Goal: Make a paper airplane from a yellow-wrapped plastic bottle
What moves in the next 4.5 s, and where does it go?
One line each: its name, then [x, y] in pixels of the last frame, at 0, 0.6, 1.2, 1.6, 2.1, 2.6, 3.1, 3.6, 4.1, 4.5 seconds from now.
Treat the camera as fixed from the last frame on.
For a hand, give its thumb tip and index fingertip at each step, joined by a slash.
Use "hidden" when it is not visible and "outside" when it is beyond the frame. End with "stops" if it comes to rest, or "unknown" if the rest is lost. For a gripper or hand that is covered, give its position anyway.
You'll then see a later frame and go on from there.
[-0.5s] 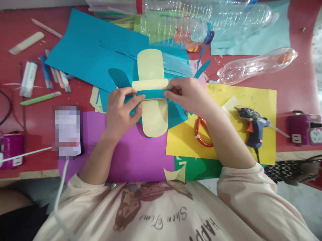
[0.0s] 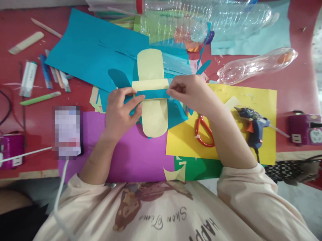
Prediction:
left hand: [139, 104]/[144, 98] [141, 105]/[145, 96] [147, 109]/[149, 96] [147, 107]/[150, 96] [144, 106]/[147, 96] [142, 105]/[145, 97] [147, 98]/[120, 70] [148, 102]/[118, 68] [141, 100]/[102, 70] [120, 95]/[86, 62]
right hand: [166, 93]/[173, 97] [161, 92]/[161, 79] [155, 94]/[158, 77] [159, 92]/[158, 77] [163, 91]/[161, 78] [167, 92]/[161, 78] [149, 100]/[156, 81] [158, 97]/[160, 78] [167, 96]/[161, 76] [172, 98]/[168, 80]

